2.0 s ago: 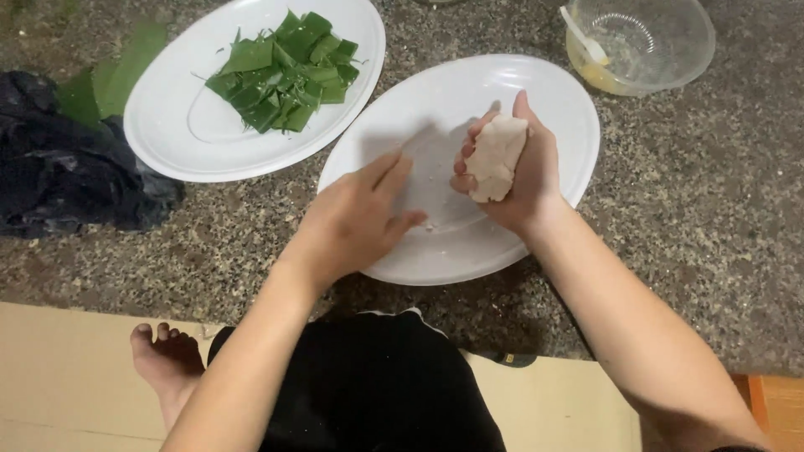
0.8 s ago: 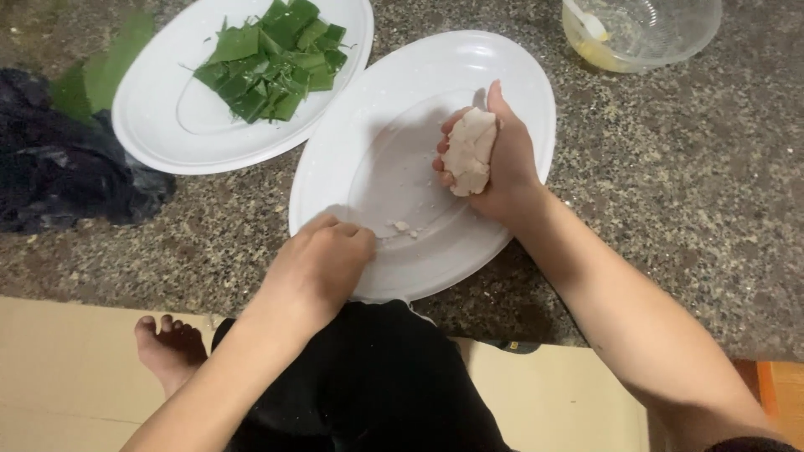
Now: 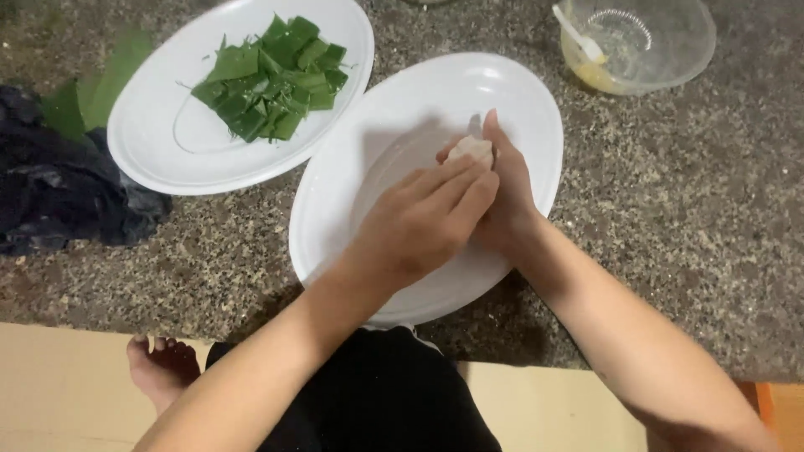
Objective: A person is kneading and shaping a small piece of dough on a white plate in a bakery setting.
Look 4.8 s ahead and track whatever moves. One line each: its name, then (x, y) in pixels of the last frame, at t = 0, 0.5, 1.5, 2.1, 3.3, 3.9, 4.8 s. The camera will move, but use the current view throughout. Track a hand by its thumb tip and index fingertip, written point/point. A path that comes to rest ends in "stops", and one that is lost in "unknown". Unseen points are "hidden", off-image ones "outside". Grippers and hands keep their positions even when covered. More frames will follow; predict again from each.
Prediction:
lump of white dough: (470, 161) (474, 159) (484, 171) (530, 145) (505, 162) (487, 176) (492, 169)
left hand: (483, 186)/(495, 177) (502, 256)/(508, 174) (495, 272)/(501, 180) (461, 273)/(467, 211) (346, 268)/(339, 279) (475, 179)/(474, 181) (416, 231)/(426, 159)
right hand: (493, 116)/(447, 159) (485, 125)/(456, 151) (491, 114)/(467, 135) (557, 91)/(520, 118) (529, 101)/(488, 142) (501, 109)/(460, 132) (503, 110)/(477, 149)

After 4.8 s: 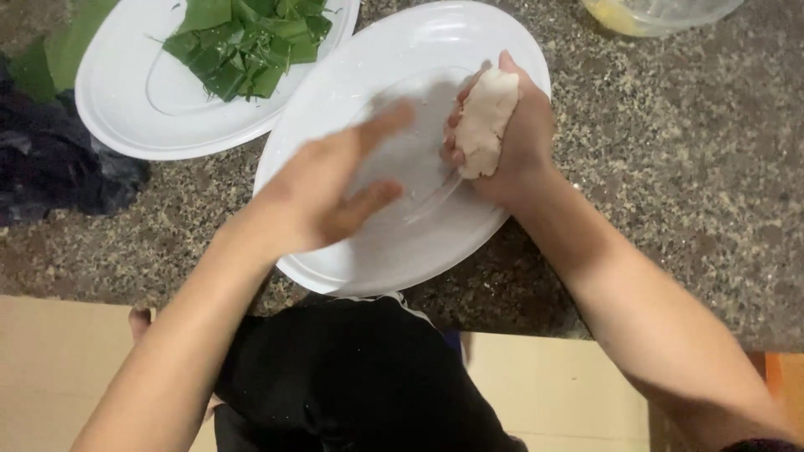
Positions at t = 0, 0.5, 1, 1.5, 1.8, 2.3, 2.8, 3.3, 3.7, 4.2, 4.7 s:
lump of white dough: (486, 122) (482, 128) (480, 129) (476, 132) (468, 133) (480, 122) (481, 114) (513, 105) (495, 118) (491, 121) (480, 124)
empty white oval plate: (402, 148) (399, 149) (392, 150) (388, 152) (384, 149) (384, 142) (384, 142) (398, 150) (413, 162) (412, 160) (403, 161)
left hand: (400, 192)/(410, 109) (356, 251)/(369, 222) (303, 248)/(330, 235) (300, 238)/(317, 251) (358, 222)/(360, 227) (477, 158)/(482, 165) (449, 210)/(475, 187) (417, 121)/(410, 125) (449, 235)/(481, 209) (319, 265)/(354, 259) (280, 204)/(320, 234)
right hand: (500, 51)/(469, 97) (492, 54)/(460, 99) (491, 55)/(460, 104) (485, 55)/(453, 109) (481, 56)/(447, 107) (492, 65)/(456, 103) (486, 66)/(459, 83) (537, 34)/(496, 79) (516, 48)/(477, 93) (507, 47)/(471, 100) (498, 50)/(459, 103)

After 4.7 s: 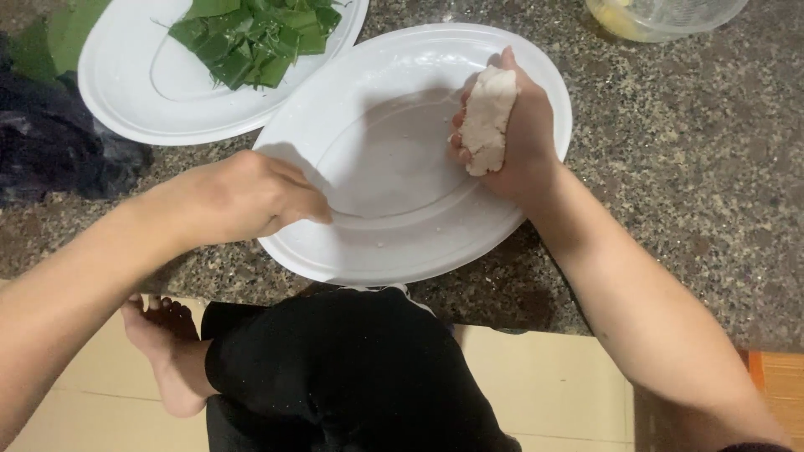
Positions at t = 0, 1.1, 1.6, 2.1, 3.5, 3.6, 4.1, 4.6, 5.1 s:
lump of white dough: (487, 119) (499, 111) (465, 130) (464, 132) (465, 134) (465, 133) (465, 133) (472, 130) (476, 132)
left hand: (287, 193)/(326, 224) (446, 164)/(488, 159) (329, 200)/(317, 213) (366, 200)/(387, 188) (341, 223)/(344, 217) (337, 218)/(341, 210) (282, 125)/(283, 123) (436, 230)/(445, 226) (369, 258)/(369, 260)
right hand: (507, 48)/(468, 98) (514, 56)/(491, 72) (482, 57)/(446, 111) (484, 57)/(444, 107) (484, 55)/(443, 117) (483, 55)/(445, 110) (482, 53)/(443, 112) (487, 53)/(455, 105) (492, 55)/(457, 111)

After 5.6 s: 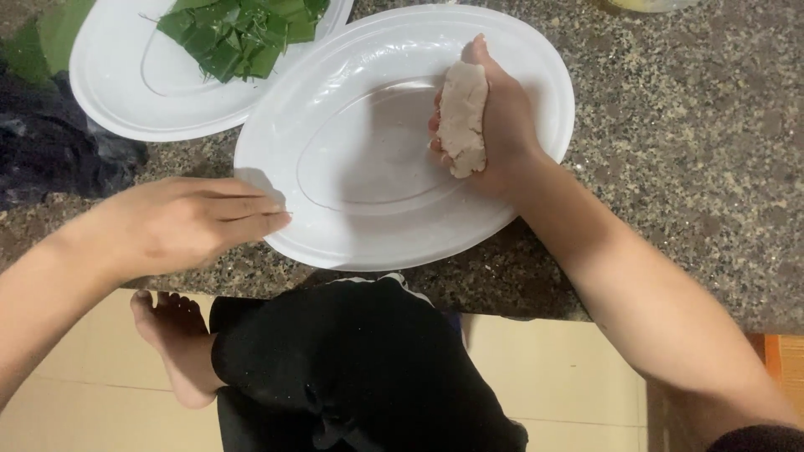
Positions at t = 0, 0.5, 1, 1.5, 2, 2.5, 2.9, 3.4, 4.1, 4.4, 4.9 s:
lump of white dough: (462, 118) (463, 120) (461, 115) (458, 116) (460, 117) (471, 105) (494, 91) (480, 93) (481, 79) (477, 93) (464, 118)
empty white oval plate: (404, 137) (404, 137) (404, 137) (404, 137) (404, 137) (404, 137) (399, 135) (396, 121) (376, 123) stops
left hand: (226, 231)/(280, 224) (265, 196)/(274, 191) (297, 182)/(295, 168) (266, 173)/(285, 184) (307, 157)/(331, 149) (336, 137)/(350, 137) (460, 208)/(468, 213) (425, 213)/(437, 214) (512, 151)/(497, 163) (478, 150)/(490, 123) (472, 181)/(469, 57)
right hand: (478, 37)/(443, 95) (480, 36)/(446, 96) (476, 28)/(445, 93) (475, 28)/(438, 98) (474, 31)/(438, 95) (490, 24)/(450, 86) (516, 12)/(478, 72) (503, 14)/(460, 73) (492, 15)/(462, 70) (473, 23)/(453, 66) (468, 19)/(421, 68)

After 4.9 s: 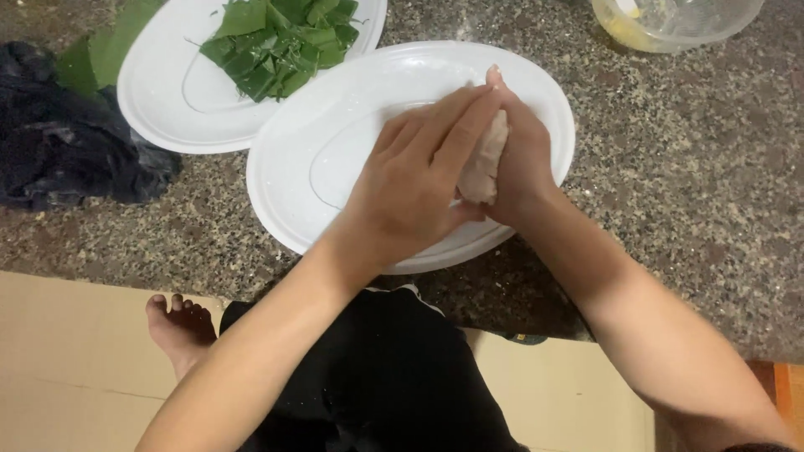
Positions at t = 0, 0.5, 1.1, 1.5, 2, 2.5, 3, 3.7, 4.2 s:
lump of white dough: (484, 153) (497, 147) (527, 128) (519, 131) (510, 136) (513, 138) (502, 137) (516, 138) (512, 153)
left hand: (487, 209)/(491, 103) (499, 188)/(510, 104) (489, 250)/(491, 266) (491, 253)/(486, 256) (495, 252)/(493, 255) (490, 253)/(492, 258) (469, 140)/(470, 143) (483, 138)/(484, 171) (504, 158)/(521, 116)
right hand: (491, 69)/(447, 109) (509, 71)/(473, 113) (551, 37)/(502, 107) (526, 65)/(481, 88) (509, 71)/(479, 108) (509, 79)/(486, 127) (488, 112)/(485, 75) (506, 63)/(507, 120) (500, 109)/(513, 163)

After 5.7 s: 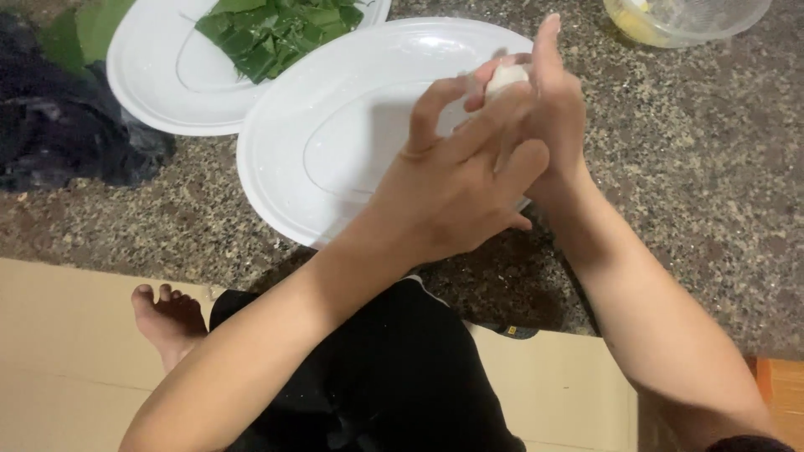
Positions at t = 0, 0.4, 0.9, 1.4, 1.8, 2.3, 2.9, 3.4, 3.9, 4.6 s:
lump of white dough: (507, 98) (565, 84) (608, 66) (580, 83) (573, 87) (563, 90) (558, 95) (554, 100) (551, 97) (546, 102)
empty white oval plate: (401, 137) (401, 137) (411, 148) (399, 153) (399, 156) (394, 152) (393, 156) (394, 160) (393, 154) (385, 158)
left hand: (528, 210)/(507, 169) (460, 202)/(420, 147) (455, 211)/(441, 186) (504, 174)/(482, 127) (493, 188)/(500, 170) (462, 189)/(450, 176) (470, 225)/(450, 224) (497, 179)/(489, 142) (441, 244)/(467, 225) (367, 167)/(393, 178)
right hand: (555, 18)/(483, 96) (636, 7)/(550, 44) outside/(583, 21) outside/(540, 40) (628, 11)/(535, 46) (619, 6)/(530, 48) (610, 15)/(522, 57) (603, 16)/(518, 59) (600, 11)/(519, 63) (601, 14)/(516, 67)

